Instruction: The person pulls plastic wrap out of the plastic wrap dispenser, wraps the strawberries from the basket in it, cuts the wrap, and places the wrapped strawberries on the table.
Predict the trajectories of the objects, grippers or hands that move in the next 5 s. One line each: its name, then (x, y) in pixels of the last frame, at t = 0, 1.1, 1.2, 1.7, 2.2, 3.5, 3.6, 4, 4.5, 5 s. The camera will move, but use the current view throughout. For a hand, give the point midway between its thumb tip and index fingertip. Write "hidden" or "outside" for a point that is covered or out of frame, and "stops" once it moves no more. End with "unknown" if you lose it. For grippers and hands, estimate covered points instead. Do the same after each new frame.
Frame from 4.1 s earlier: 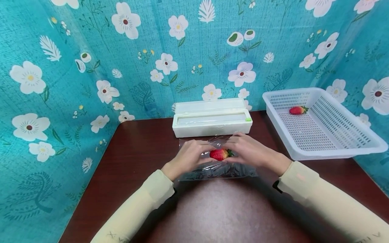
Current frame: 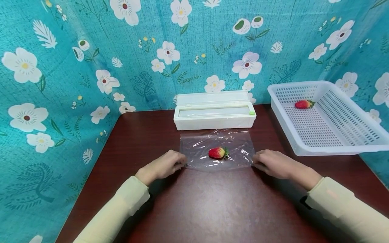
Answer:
left hand: (187, 166) (187, 161) (187, 160) (188, 156) (188, 154) (190, 156) (190, 155) (194, 154) (193, 156) (190, 156)
right hand: (260, 168) (260, 159) (260, 158) (259, 153) stops

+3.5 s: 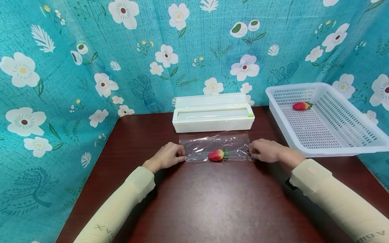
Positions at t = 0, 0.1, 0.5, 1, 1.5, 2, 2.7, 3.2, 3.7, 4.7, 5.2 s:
left hand: (188, 158) (189, 158) (193, 156) (192, 158) (188, 158) (187, 158) (204, 157) (206, 157) (201, 157) (205, 155) (206, 157)
right hand: (257, 156) (257, 156) (257, 156) (257, 156) (256, 155) (257, 154) (237, 151) (237, 154) (241, 153) stops

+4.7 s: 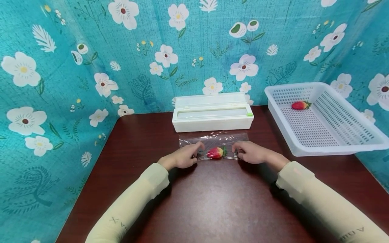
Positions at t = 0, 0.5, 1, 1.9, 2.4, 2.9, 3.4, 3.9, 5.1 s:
red strawberry with green leaves: (216, 153) (216, 153) (216, 153) (216, 153) (217, 152) (217, 152) (217, 152) (217, 152) (215, 145)
left hand: (205, 155) (206, 156) (203, 155) (190, 159) (191, 156) (191, 153) (191, 156) (191, 156) (190, 146)
right hand: (239, 154) (240, 154) (249, 153) (251, 159) (252, 158) (253, 158) (253, 155) (254, 155) (253, 144)

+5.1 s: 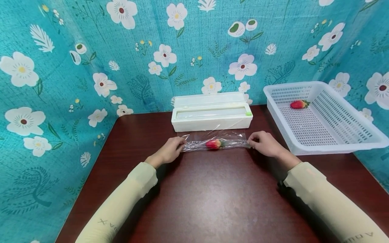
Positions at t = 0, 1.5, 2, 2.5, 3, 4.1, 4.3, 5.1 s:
clear plastic wrap sheet: (215, 141) (214, 141) (214, 140) (213, 140) (213, 140) (214, 141) (234, 141) (234, 141)
left hand: (189, 145) (187, 147) (198, 144) (200, 147) (197, 147) (188, 149) (192, 143) (229, 117)
right hand: (252, 143) (252, 143) (235, 140) (229, 145) (238, 145) (251, 143) (250, 127) (253, 117)

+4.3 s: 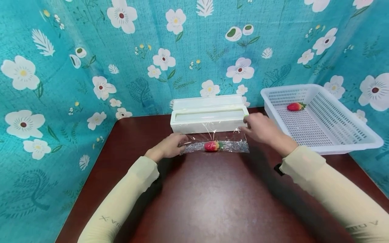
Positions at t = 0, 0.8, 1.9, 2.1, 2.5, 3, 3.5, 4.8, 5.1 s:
left hand: (191, 145) (227, 119) (252, 117) (251, 117) (250, 117) (249, 117) (245, 117) (178, 122) (177, 123)
right hand: (248, 128) (250, 119) (250, 122) (250, 122) (251, 122) (251, 122) stops

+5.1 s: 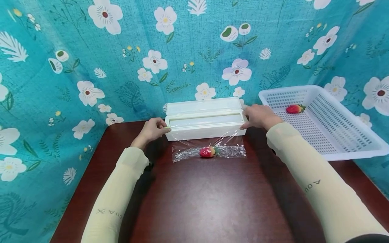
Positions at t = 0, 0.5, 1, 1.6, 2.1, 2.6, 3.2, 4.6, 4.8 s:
red strawberry with green leaves: (208, 152) (208, 152) (208, 152) (208, 152) (208, 151) (208, 152) (209, 159) (209, 173) (210, 175)
clear plastic wrap sheet: (208, 148) (208, 148) (208, 148) (209, 149) (210, 148) (210, 148) (210, 151) (212, 161) (213, 166)
left hand: (171, 129) (171, 129) (171, 128) (179, 154) (183, 160) (181, 158) (181, 163) (179, 173) (179, 173)
right hand: (247, 124) (247, 125) (250, 122) (248, 151) (248, 156) (248, 154) (251, 159) (261, 172) (255, 175)

